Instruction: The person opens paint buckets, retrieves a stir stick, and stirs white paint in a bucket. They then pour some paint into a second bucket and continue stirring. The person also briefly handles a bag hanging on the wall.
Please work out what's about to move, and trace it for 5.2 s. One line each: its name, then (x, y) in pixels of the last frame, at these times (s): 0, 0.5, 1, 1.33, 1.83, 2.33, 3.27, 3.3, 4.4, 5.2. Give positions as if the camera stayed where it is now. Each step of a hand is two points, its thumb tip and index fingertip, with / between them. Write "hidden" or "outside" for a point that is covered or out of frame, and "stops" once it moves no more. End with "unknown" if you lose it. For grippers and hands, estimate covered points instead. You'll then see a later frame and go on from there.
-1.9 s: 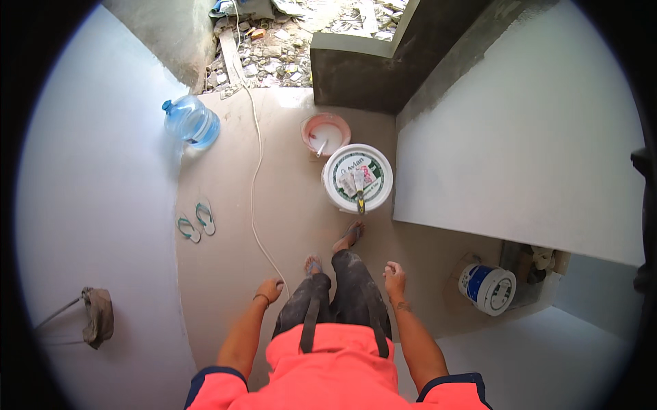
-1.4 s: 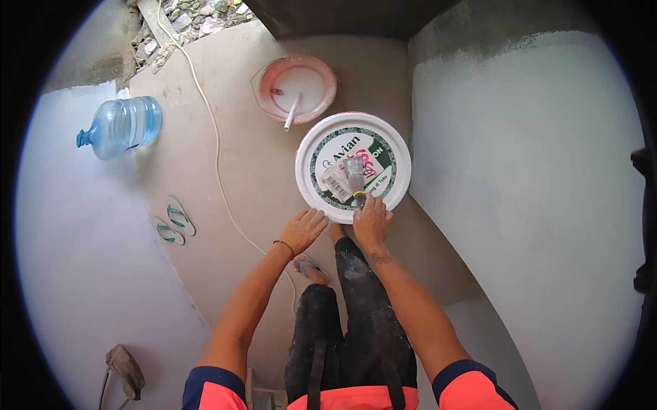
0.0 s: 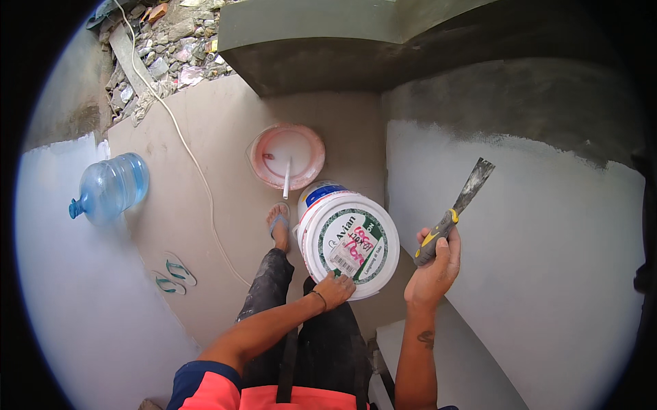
putty knife with grey and yellow handle: (455, 213) (458, 259) (451, 292) (443, 298) (437, 229) (391, 28) hidden hidden hidden (384, 22)
white and green Avian bucket lid: (350, 245) (360, 256) (373, 268) (410, 268) outside (284, 8) (280, 21) stops
white stir stick: (287, 178) (287, 178) (287, 178) (287, 178) (287, 178) (287, 178) (290, 178) (289, 176) (303, 180) (299, 188)
left hand: (344, 292)/(347, 288) (350, 301)/(354, 292) (362, 306)/(357, 293) (313, 306)/(298, 257) (181, 29)/(207, 9) (200, 45)/(219, 51) (276, 193)/(279, 202) (274, 189)/(279, 198) (294, 189)/(294, 190) (278, 203)/(269, 205)
right hand: (445, 239)/(444, 220) (443, 276)/(444, 256) (439, 305)/(439, 289) (432, 314)/(432, 296) (427, 257)/(428, 235) (385, 46)/(400, 41) (343, 308)/(341, 305) (345, 304)/(340, 302) (370, 287)/(349, 279) (319, 311)/(312, 308)

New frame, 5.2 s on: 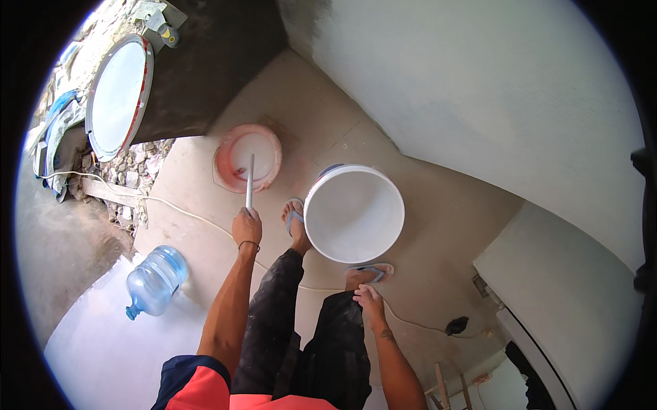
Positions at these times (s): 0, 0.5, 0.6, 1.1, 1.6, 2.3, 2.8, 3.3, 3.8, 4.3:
white stir stick: (250, 184) (252, 202) (262, 210) (528, 286) (578, 278) (585, 218) (574, 190) (548, 167) (537, 152) (551, 149)
white bucket lid with green label: hidden hidden (560, 141) (560, 141) (560, 141) (560, 142) (593, 131) (576, 95) (566, 92) (569, 105)
left hand: (251, 208)/(249, 215) (259, 242)/(262, 244) (273, 258)/(277, 260) (504, 338)/(496, 336) (568, 291)/(562, 284) (549, 159)/(550, 158) (591, 146)/(586, 135) (574, 100)/(562, 88) (559, 104)/(550, 96) (563, 113)/(553, 112)
right hand: (363, 287)/(359, 286) (398, 328)/(391, 320) (413, 337)/(405, 330) (509, 342)/(497, 334) (575, 284)/(568, 285) (578, 230)/(575, 230) (573, 208)/(570, 211) (544, 169)/(543, 173) (537, 158)/(536, 164) (549, 156)/(548, 164)

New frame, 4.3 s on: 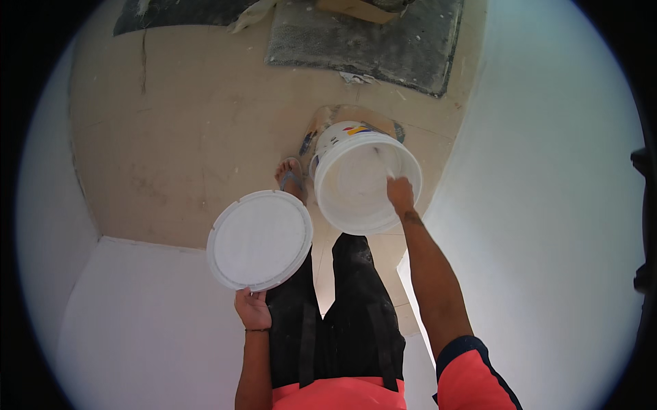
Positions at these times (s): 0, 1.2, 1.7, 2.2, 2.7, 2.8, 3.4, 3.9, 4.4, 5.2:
white stir stick: (384, 164) (370, 196) (361, 199) (348, 211) (358, 228) (360, 229) (380, 182) (376, 182) (360, 204) (381, 221)
white bucket lid with green label: (260, 241) (270, 243) (271, 245) (276, 246) (278, 247) (278, 248) (279, 247) (271, 248) stops
left hand: (244, 286)/(245, 274) (252, 284)/(252, 278) (252, 284)/(252, 276) (253, 284)/(253, 276) (253, 284)/(253, 275) (252, 284)/(253, 275) (253, 284)/(251, 275) (254, 285)/(250, 275) (257, 285)/(252, 273) (259, 286)/(254, 276)
right hand: (381, 179)/(387, 187) (380, 211)/(382, 222) (370, 210)/(374, 217) (361, 228)/(367, 228) (379, 248)/(383, 247) (379, 249)/(384, 249) (388, 203)/(390, 206) (373, 194)/(379, 199) (362, 208)/(367, 207) (384, 211)/(390, 215)

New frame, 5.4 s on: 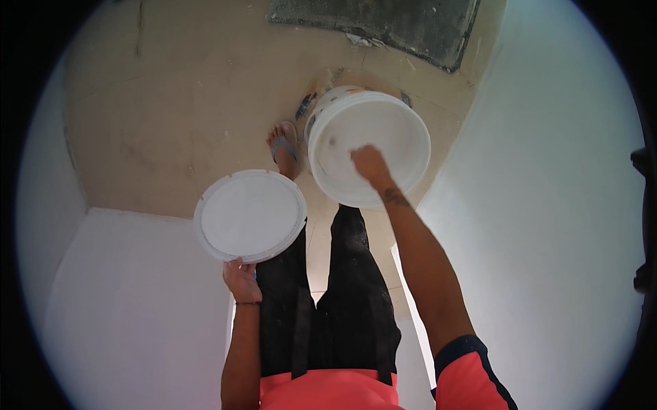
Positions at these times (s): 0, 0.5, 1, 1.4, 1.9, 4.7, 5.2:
white stir stick: (344, 149) (381, 141) (339, 156) (331, 169) (351, 149) (400, 165) (396, 183)
right hand: (351, 158)/(357, 164) (371, 157)/(375, 168) (343, 158)/(348, 164) (328, 167)/(337, 173) (359, 153)/(368, 153) (386, 179)/(389, 180) (395, 185)/(400, 189)

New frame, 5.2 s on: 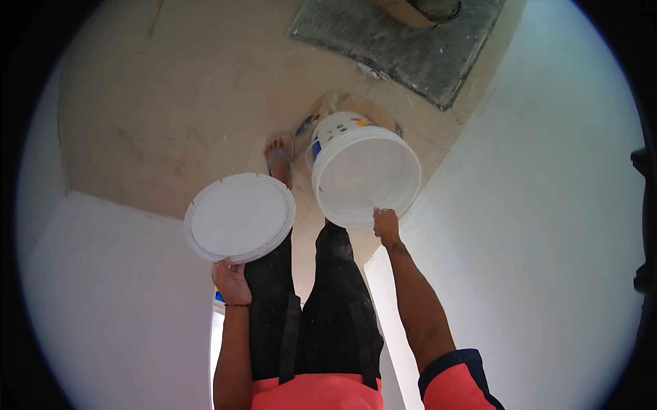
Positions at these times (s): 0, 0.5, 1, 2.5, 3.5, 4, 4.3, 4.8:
white stir stick: (376, 206) (400, 233) (406, 195) (367, 185) (223, 337) (186, 339) (167, 328) (155, 282)
white bucket lid with green label: (240, 218) (239, 216) (248, 230) (243, 249) (257, 356) (289, 363) (284, 366) (206, 359)
left hand: (226, 259)/(221, 247) (231, 252)/(225, 238) (241, 258)/(239, 251) (249, 281)/(246, 274) (270, 358)/(269, 352) (300, 366)/(302, 359) (294, 369)/(297, 363) (221, 366)/(222, 362)
right hand: (375, 207)/(379, 212) (411, 262)/(414, 268) (430, 243)/(436, 250) (376, 204)/(370, 210) (249, 333)/(252, 327) (199, 334)/(203, 333) (180, 325)/(184, 323) (165, 280)/(168, 280)

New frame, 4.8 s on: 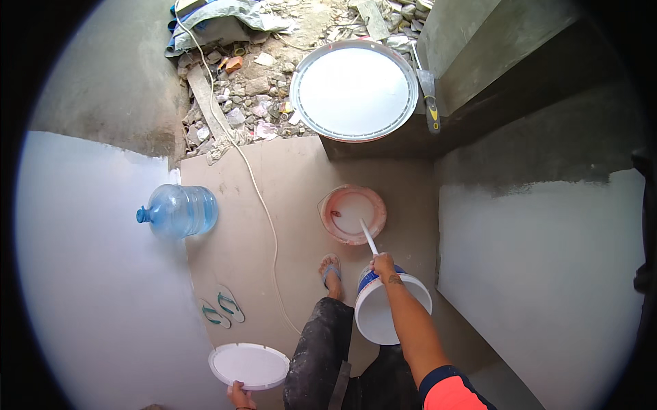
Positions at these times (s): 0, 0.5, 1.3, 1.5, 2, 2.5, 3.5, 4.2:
white paint bucket with blue label: (392, 304) (392, 304) (392, 304) (392, 304) (392, 304) (392, 304) (416, 352) (532, 308)
white bucket lid with green label: (249, 366) (268, 257) (354, 212) (358, 209) (358, 209) (358, 209) (358, 209) hidden
left hand: (240, 384)/(238, 378) (246, 310)/(247, 292) (326, 241)/(329, 233) (324, 242)/(326, 238) (300, 279)/(303, 276) (335, 343)/(334, 339) (394, 367)/(383, 363) (522, 325)/(517, 320)
right hand: (372, 252)/(371, 256) (375, 305)/(373, 304) (340, 383)/(337, 381) (324, 376)/(320, 373) (341, 406)/(339, 400) outside outside (470, 409)/(468, 408)

